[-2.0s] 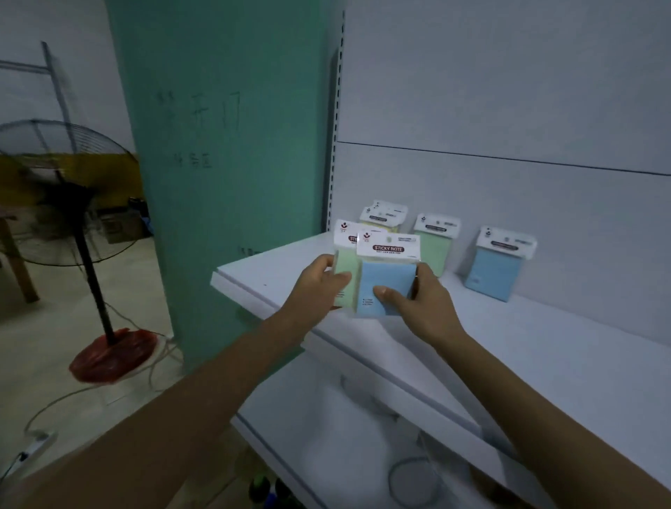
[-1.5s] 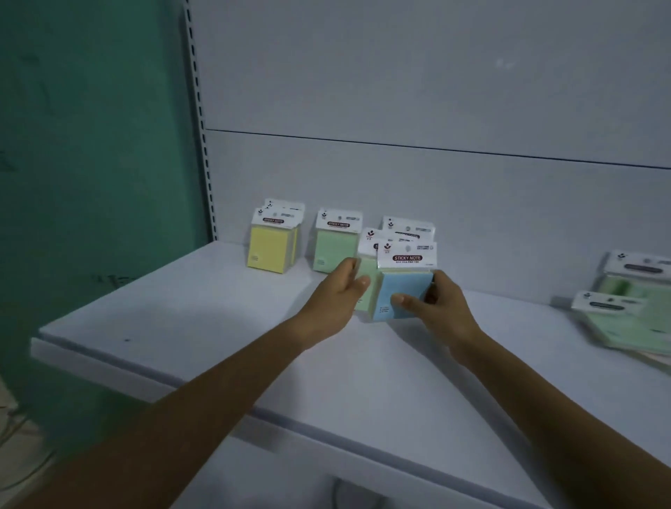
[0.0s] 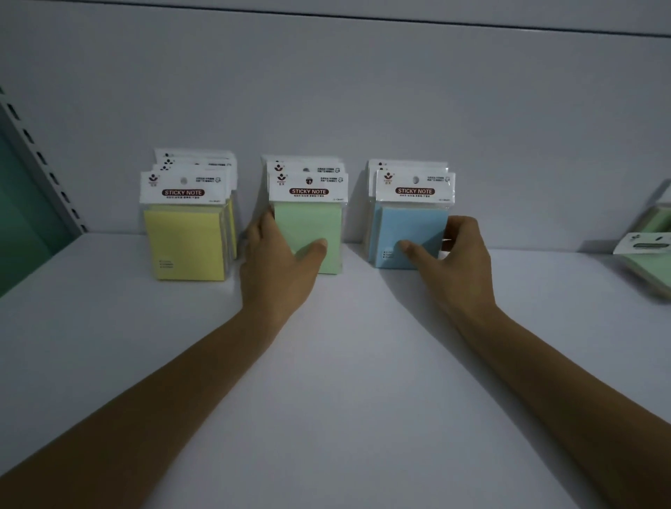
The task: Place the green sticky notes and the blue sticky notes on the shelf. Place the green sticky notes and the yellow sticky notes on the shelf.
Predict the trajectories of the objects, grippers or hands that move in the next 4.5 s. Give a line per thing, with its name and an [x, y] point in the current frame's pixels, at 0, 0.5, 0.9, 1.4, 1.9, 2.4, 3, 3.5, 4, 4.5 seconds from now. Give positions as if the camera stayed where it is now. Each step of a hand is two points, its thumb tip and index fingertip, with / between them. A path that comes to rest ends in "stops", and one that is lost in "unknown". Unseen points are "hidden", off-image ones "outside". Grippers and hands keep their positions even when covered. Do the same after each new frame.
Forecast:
left hand: [319, 239]/[284, 211] [337, 250]/[276, 207] [335, 249]/[274, 207] [340, 236]/[264, 166] [549, 374]/[578, 278] unknown
right hand: [404, 242]/[434, 221] [390, 240]/[442, 210] [357, 235]/[422, 210] [374, 243]/[439, 208] [535, 427]/[581, 337] unknown

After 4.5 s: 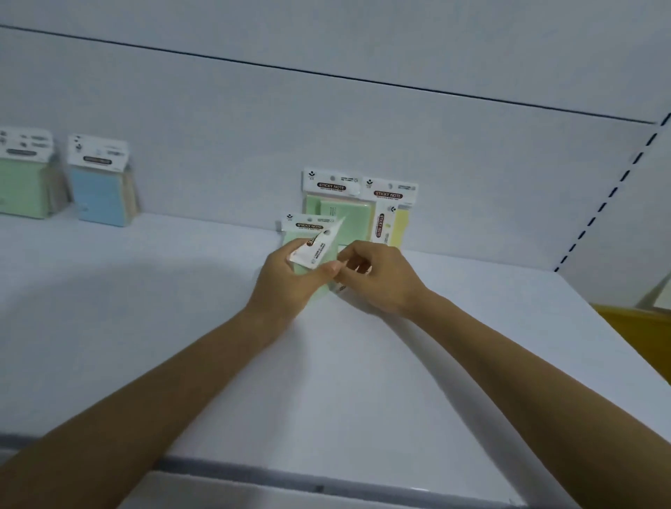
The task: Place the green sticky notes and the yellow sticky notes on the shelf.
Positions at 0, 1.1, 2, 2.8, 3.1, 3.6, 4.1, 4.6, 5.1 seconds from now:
green sticky note pack: [318, 255] [294, 253] [268, 255] [342, 276] [238, 313] outside hidden hidden outside
yellow sticky note pack: [394, 213] [353, 259] [416, 262] [392, 273] [336, 293] outside outside outside outside
left hand: [341, 262]/[336, 242] [317, 254]/[311, 240] [303, 254]/[293, 238] [399, 288]/[381, 257] [330, 336]/[287, 276] unknown
right hand: [332, 264]/[338, 267] [368, 281]/[366, 261] [427, 228]/[423, 239] [386, 220]/[402, 194] [351, 287]/[317, 287] outside unknown

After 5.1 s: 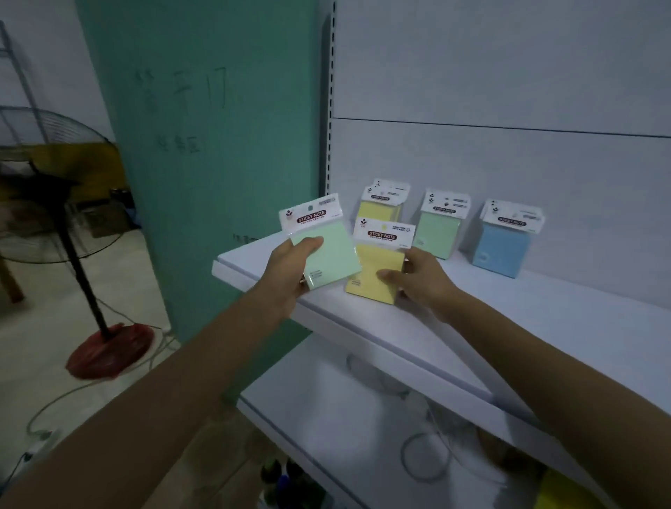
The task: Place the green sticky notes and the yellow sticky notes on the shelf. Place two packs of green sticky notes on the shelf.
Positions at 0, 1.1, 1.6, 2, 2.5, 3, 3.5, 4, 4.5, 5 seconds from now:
green sticky note pack: [322, 241] [350, 204] [360, 206] [427, 213] [436, 228] stops
yellow sticky note pack: [379, 261] [386, 221] [380, 218] stops
left hand: [320, 240]/[322, 235] [351, 202]/[351, 196] [360, 206]/[360, 194] [376, 237]/[387, 204] [405, 238]/[416, 207] [434, 241]/[434, 219] [433, 238]/[421, 214] [458, 265]/[463, 217] outside outside
right hand: [380, 272]/[382, 258] [378, 232]/[391, 225] [369, 207]/[374, 216] [438, 214]/[439, 219] [442, 236]/[448, 237] [444, 239]/[456, 230] [444, 240]/[458, 230] [460, 269]/[482, 250] outside unknown

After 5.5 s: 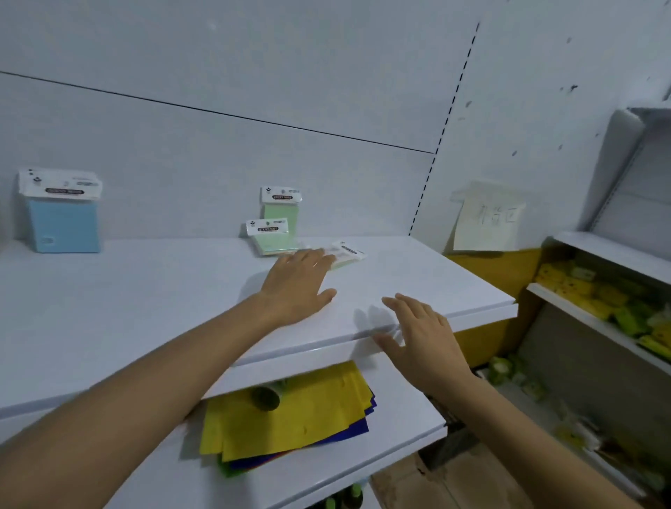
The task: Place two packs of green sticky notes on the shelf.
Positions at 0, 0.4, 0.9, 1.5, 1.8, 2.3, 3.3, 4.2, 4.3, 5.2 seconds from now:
green sticky note pack: [272, 236] [272, 236] [286, 241] [293, 250] [292, 252] [294, 252] outside outside outside outside
green sticky note pack: [342, 255] [342, 255] [335, 245] [340, 237] [350, 238] [350, 204] [188, 285] outside outside outside
left hand: [334, 286]/[331, 252] [318, 264]/[307, 241] [306, 253]/[288, 239] [311, 255]/[278, 217] [309, 258]/[301, 254] [307, 256]/[305, 245] outside outside outside outside
right hand: [372, 329]/[381, 295] [340, 269]/[345, 250] [337, 261]/[336, 252] [346, 229]/[342, 238] [365, 219]/[359, 230] [365, 211]/[352, 204] [208, 299]/[197, 289] outside outside outside

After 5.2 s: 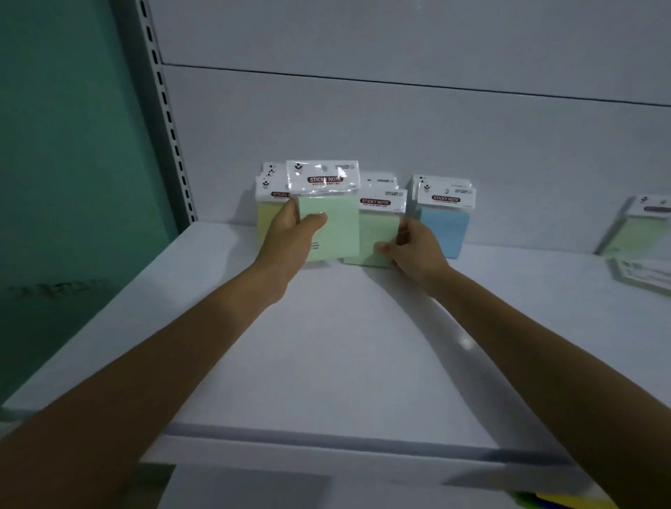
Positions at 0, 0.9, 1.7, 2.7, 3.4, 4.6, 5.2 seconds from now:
green sticky note pack: [325, 210] [373, 235] [371, 230] stops
green sticky note pack: [376, 228] [371, 190] hidden hidden hidden hidden hidden
green sticky note pack: [644, 276] [644, 276] [644, 276] [644, 276] [644, 276] [649, 291] outside
green sticky note pack: [640, 229] [640, 229] [640, 229] [640, 229] [640, 229] [641, 257] outside
left hand: [321, 214]/[326, 205] [368, 250]/[350, 216] [364, 239]/[332, 191] outside outside outside/[669, 276] outside
right hand: [377, 243]/[388, 231] [383, 235]/[392, 225] [370, 244]/[387, 221] outside outside outside/[666, 263] outside

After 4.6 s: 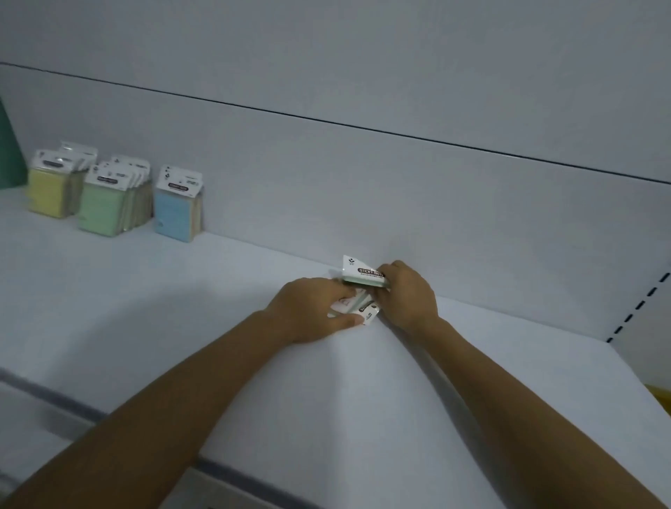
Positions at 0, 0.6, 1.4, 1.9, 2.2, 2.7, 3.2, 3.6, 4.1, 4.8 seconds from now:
green sticky note pack: [354, 306] [228, 303] outside outside outside outside [48, 176] [83, 201] [99, 180] [109, 177]
green sticky note pack: [364, 274] [317, 272] outside outside outside outside [84, 191] [90, 197] [103, 210] [107, 211]
left hand: [362, 316]/[354, 289] [196, 295]/[214, 313] outside outside outside outside [35, 178]/[44, 170] [57, 201]/[63, 187] [71, 189]/[88, 187] [91, 215]/[99, 183]
right hand: [377, 283]/[376, 281] [321, 273]/[323, 271] outside outside outside outside [70, 200]/[79, 197] [77, 208]/[91, 204] [96, 213]/[108, 215] [94, 225]/[120, 200]

